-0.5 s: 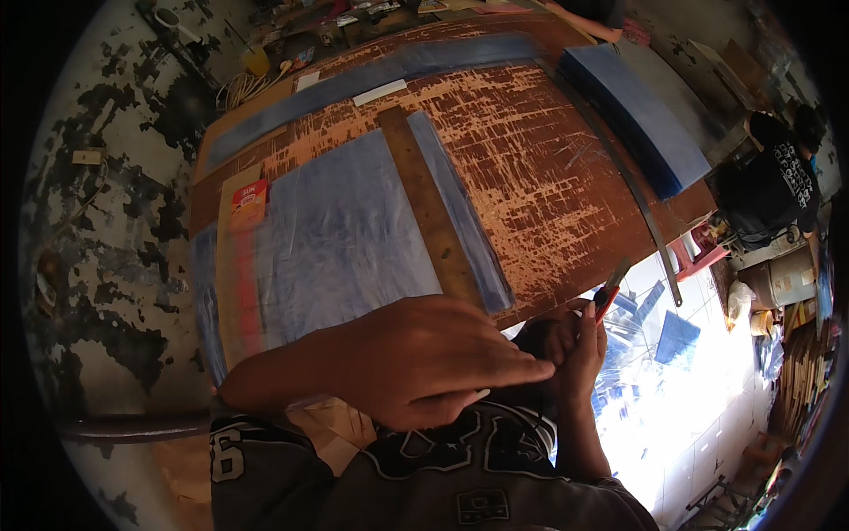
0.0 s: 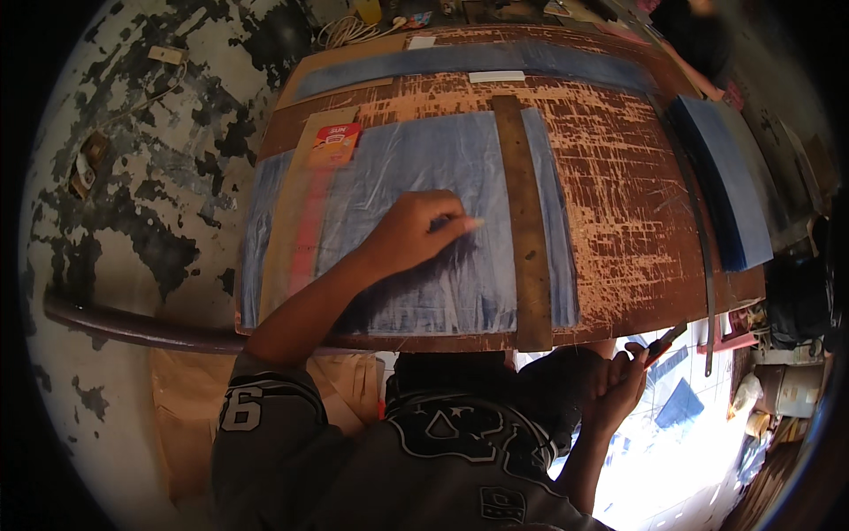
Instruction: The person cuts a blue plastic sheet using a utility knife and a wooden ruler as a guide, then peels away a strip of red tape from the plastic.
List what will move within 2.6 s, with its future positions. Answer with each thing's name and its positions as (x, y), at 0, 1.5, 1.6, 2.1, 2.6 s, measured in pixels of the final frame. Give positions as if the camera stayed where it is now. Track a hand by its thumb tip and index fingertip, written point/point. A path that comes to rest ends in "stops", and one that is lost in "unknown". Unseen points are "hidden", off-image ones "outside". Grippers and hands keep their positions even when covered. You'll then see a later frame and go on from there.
cardboard strip with red SUN label: (308, 212) (306, 201) (296, 185) (305, 112) (341, 112)
left hand: (470, 230)/(461, 225) (285, 182)/(287, 174) (279, 164)/(282, 154) (301, 93)/(303, 83) (340, 91)/(344, 86)

